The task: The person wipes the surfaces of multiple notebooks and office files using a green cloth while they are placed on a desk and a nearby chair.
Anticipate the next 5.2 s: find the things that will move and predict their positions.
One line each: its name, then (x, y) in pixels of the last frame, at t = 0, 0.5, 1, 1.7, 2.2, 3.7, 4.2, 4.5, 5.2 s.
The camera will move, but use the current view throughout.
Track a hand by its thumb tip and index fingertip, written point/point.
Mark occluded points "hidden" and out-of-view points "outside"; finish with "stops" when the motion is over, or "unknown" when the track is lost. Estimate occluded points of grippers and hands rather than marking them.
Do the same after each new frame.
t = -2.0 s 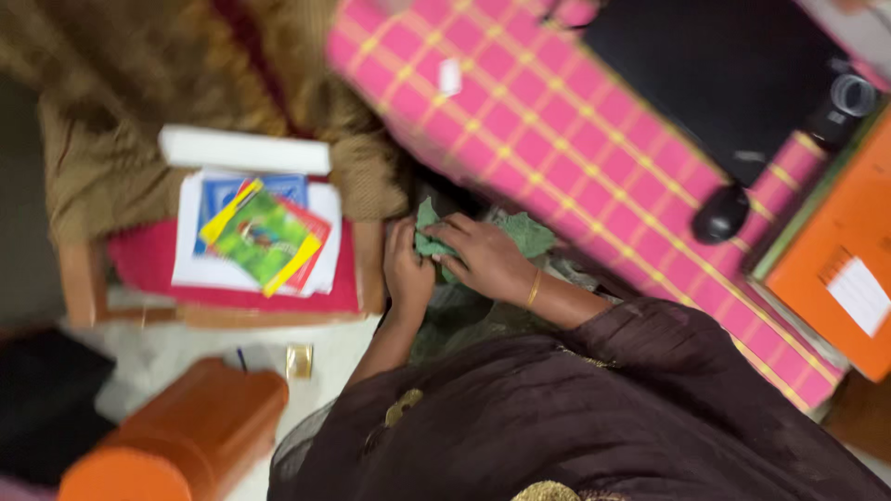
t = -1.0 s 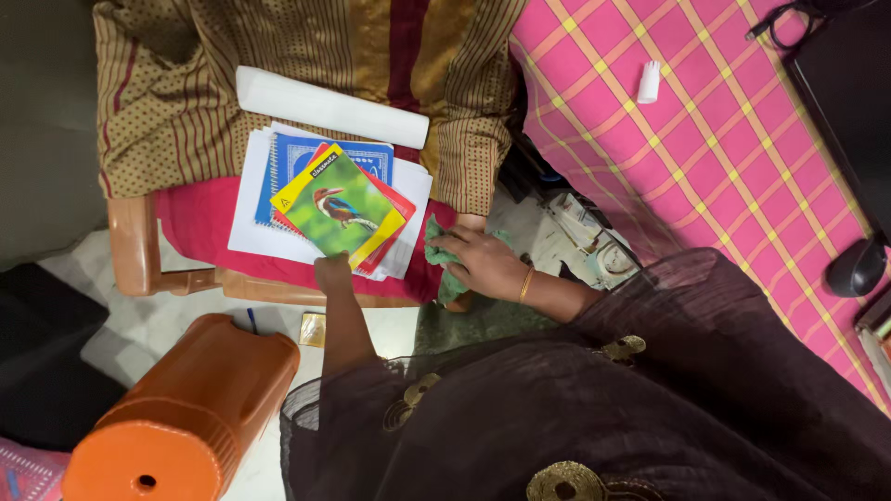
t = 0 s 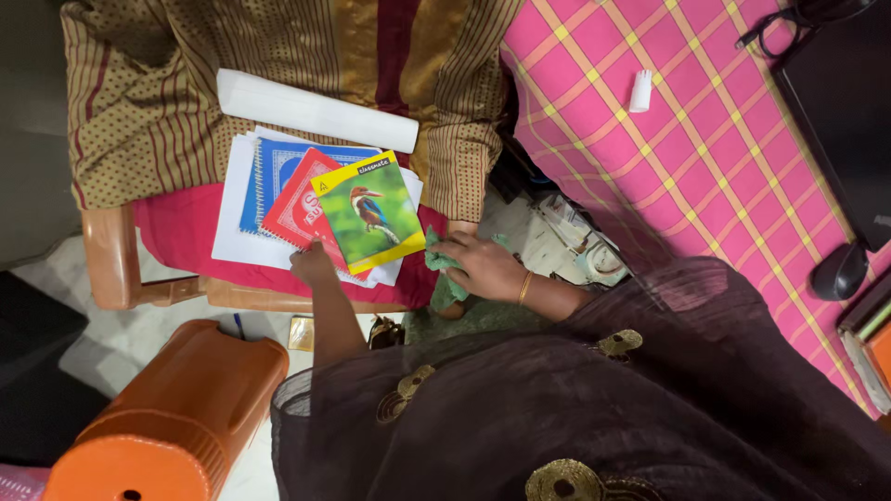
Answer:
green cloth: (443, 264) (440, 268) (444, 268) (440, 266) (462, 245) (761, 372) (791, 380) (851, 395) (841, 389)
red spiral notebook: (302, 206) (295, 204) (296, 199) (339, 223) stops
blue notebook with side spiral: (251, 199) (251, 199) (251, 199) (241, 178) (256, 135) (813, 258) (817, 255) outside (873, 278)
left hand: (318, 226)/(293, 250) (279, 227)/(291, 229) (271, 231)/(279, 225) (251, 228)/(253, 229) (168, 204)/(168, 197) (740, 169)/(744, 180) (738, 188)/(733, 185) (740, 217)/(744, 204) (758, 249)/(761, 233)
right hand: (448, 273)/(432, 247) (443, 275)/(427, 249) (444, 274)/(430, 249) (443, 274)/(428, 249) (464, 251)/(459, 221) (839, 348)/(786, 287) (817, 328)/(832, 291) outside outside

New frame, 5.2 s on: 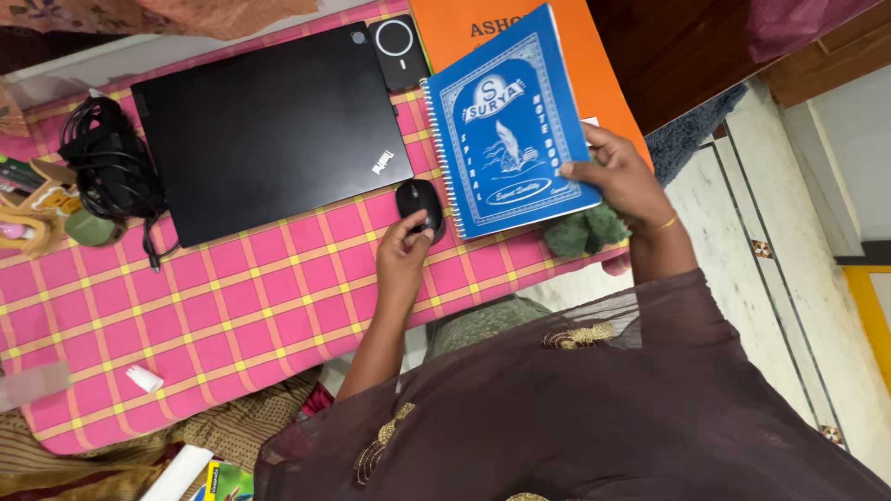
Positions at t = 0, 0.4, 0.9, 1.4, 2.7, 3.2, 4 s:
green cloth: (585, 231) (591, 225) (602, 225) (628, 240) (265, 413) outside (256, 485)
blue notebook with side spiral: (511, 128) (521, 142) (525, 145) (520, 145) (536, 129) stops
left hand: (428, 230)/(423, 213) (485, 233)/(463, 188) (494, 232)/(477, 191) (494, 231)/(478, 191) (273, 400)/(248, 394) outside outside
right hand: (563, 171)/(553, 130) (582, 164)/(574, 146) (589, 168)/(586, 156) (586, 211)/(589, 183) (294, 428)/(251, 410) outside outside

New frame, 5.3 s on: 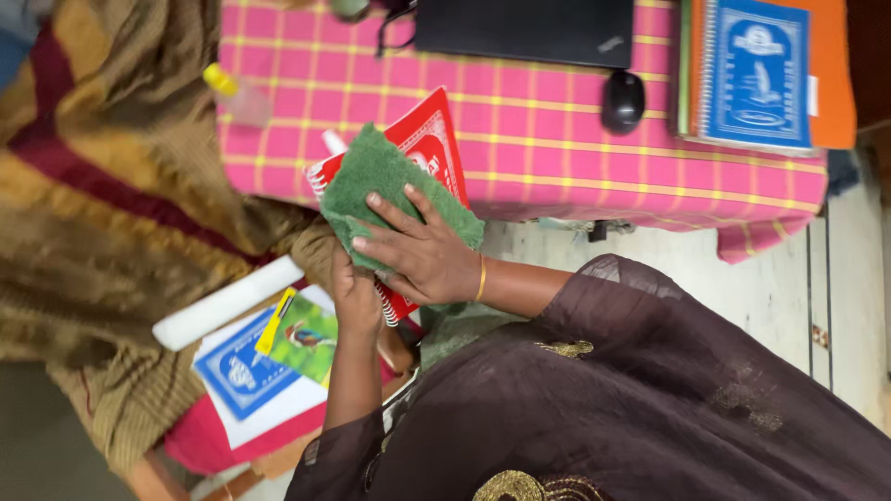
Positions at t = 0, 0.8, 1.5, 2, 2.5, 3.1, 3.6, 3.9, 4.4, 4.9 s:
green cloth: (383, 192) (606, 128) (861, 146) (802, 174) (859, 145) (672, 107) (432, 263) (352, 350) (349, 361) (352, 375)
yellow-green notebook with kingfisher cover: (302, 337) (302, 337) (302, 337) (302, 337) (302, 337) (302, 337) (302, 337) (302, 337) (338, 355) (341, 363)
red spiral notebook: (411, 167) (595, 90) (800, 66) (789, 81) (797, 70) (804, 98) stops
blue notebook with top spiral: (248, 367) (248, 367) (248, 367) (248, 367) (248, 367) (248, 367) (248, 367) (248, 367) (248, 367) (311, 366)
left hand: (365, 250)/(359, 219) (535, 136)/(539, 116) (739, 72)/(728, 73) (736, 104)/(736, 52) (735, 97)/(731, 54) (595, 112)/(572, 76) (404, 275)/(367, 270) (340, 358)/(303, 360) (338, 385)/(308, 392) (319, 388)/(305, 413)
right hand: (384, 271)/(358, 231) (557, 209)/(566, 156) (883, 112)/outside (849, 119)/(868, 91) outside (676, 100)/(672, 50) (436, 264)/(400, 238) (362, 349)/(322, 337) (343, 364)/(314, 357) (341, 380)/(312, 368)

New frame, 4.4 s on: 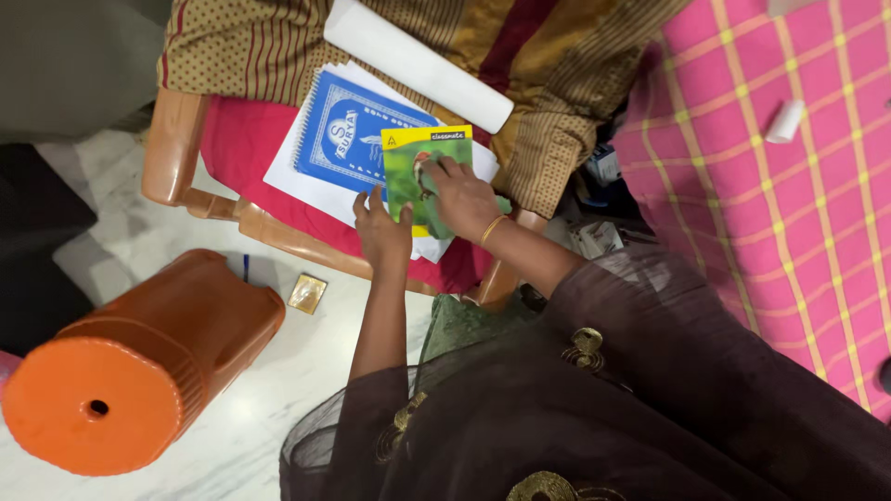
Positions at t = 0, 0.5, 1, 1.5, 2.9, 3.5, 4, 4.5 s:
green cloth: (452, 202) (431, 212) (426, 208) (392, 168) (785, 352) (817, 342) (888, 368) (845, 412)
yellow-green notebook with kingfisher cover: (426, 178) (418, 185) (414, 184) (449, 169) stops
blue notebook with top spiral: (356, 135) (354, 144) (351, 127) (348, 144) (811, 233) (837, 238) (835, 302) (777, 225)
left hand: (409, 207)/(376, 183) (364, 180)/(324, 185) (323, 157)/(328, 173) (310, 204)/(302, 190) (797, 254)/(785, 238) (859, 239)/(852, 233) (887, 262)/(868, 252) (819, 185)/(814, 188)
right hand: (443, 198)/(425, 163) (414, 205)/(401, 166) (410, 203)/(397, 162) (392, 199)/(411, 136) (737, 318)/(783, 294) (812, 318)/(868, 294) outside outside

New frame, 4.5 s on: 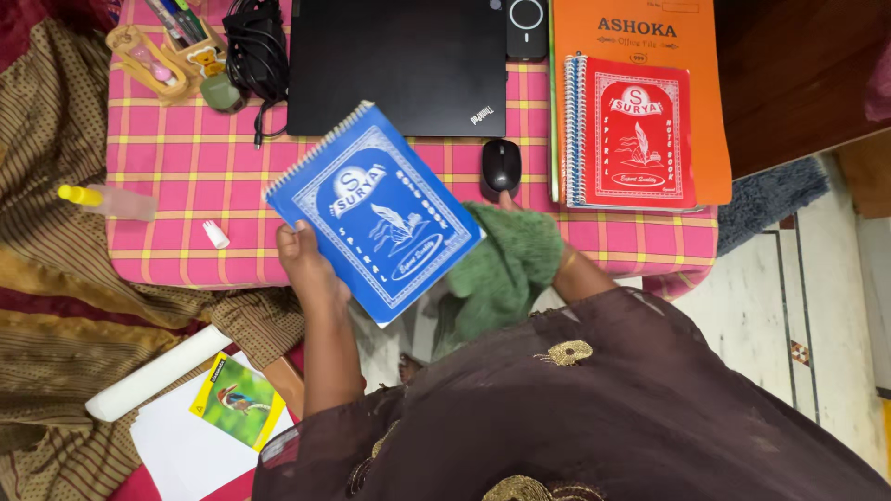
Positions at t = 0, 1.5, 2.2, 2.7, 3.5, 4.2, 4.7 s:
green cloth: (498, 271) (593, 267) (656, 251) (673, 255) (669, 256) (700, 250) (672, 225)
blue notebook with top spiral: (377, 216) (528, 160) (620, 143) (623, 144) (610, 139) (619, 142) (621, 141)
left hand: (301, 218)/(308, 217) (518, 254)/(512, 203) (556, 223)/(565, 161) (557, 219)/(564, 161) (555, 221)/(560, 155) (552, 227)/(572, 156) (551, 228)/(572, 160)
right hand: (500, 194)/(457, 207) (619, 211)/(594, 175) (672, 200)/(677, 159) (675, 207)/(677, 165) (656, 207)/(668, 171) (677, 199)/(709, 171) (588, 204)/(602, 160)

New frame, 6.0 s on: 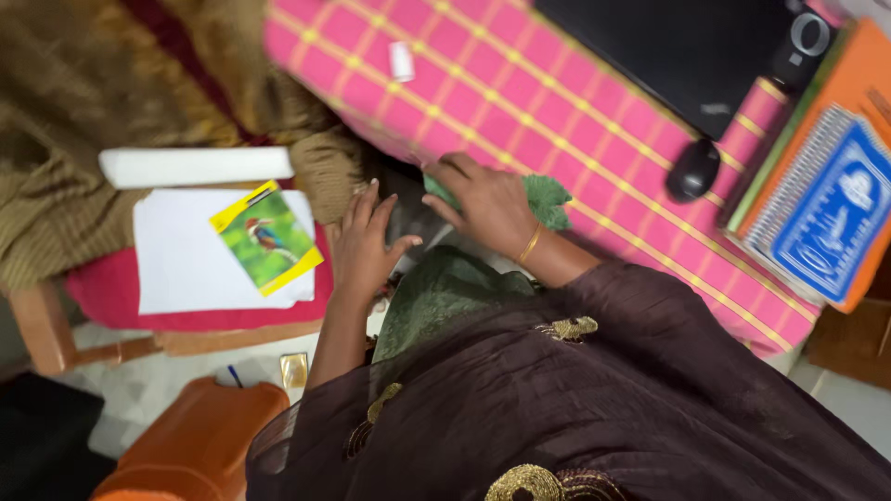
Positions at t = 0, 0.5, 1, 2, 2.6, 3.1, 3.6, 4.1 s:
green cloth: (522, 199) (372, 258) (364, 293) (314, 227) (448, 205) (655, 156) (559, 120) (550, 131)
yellow-green notebook with kingfisher cover: (266, 238) (263, 261) (261, 272) (217, 257) (399, 245) (505, 176) (515, 134) (512, 132)
left hand: (420, 243)/(391, 198) (307, 276)/(277, 275) (276, 288)/(242, 300) (239, 278)/(242, 273) (391, 235)/(398, 227) (437, 165)/(444, 166) (452, 120)/(446, 88) (478, 101)/(480, 63)
right hand: (426, 202)/(427, 166) (331, 296)/(320, 270) (358, 297)/(338, 287) (308, 217)/(318, 195) (432, 169)/(433, 161) (771, 108)/(750, 98) (550, 79)/(575, 46) (517, 120)/(550, 93)

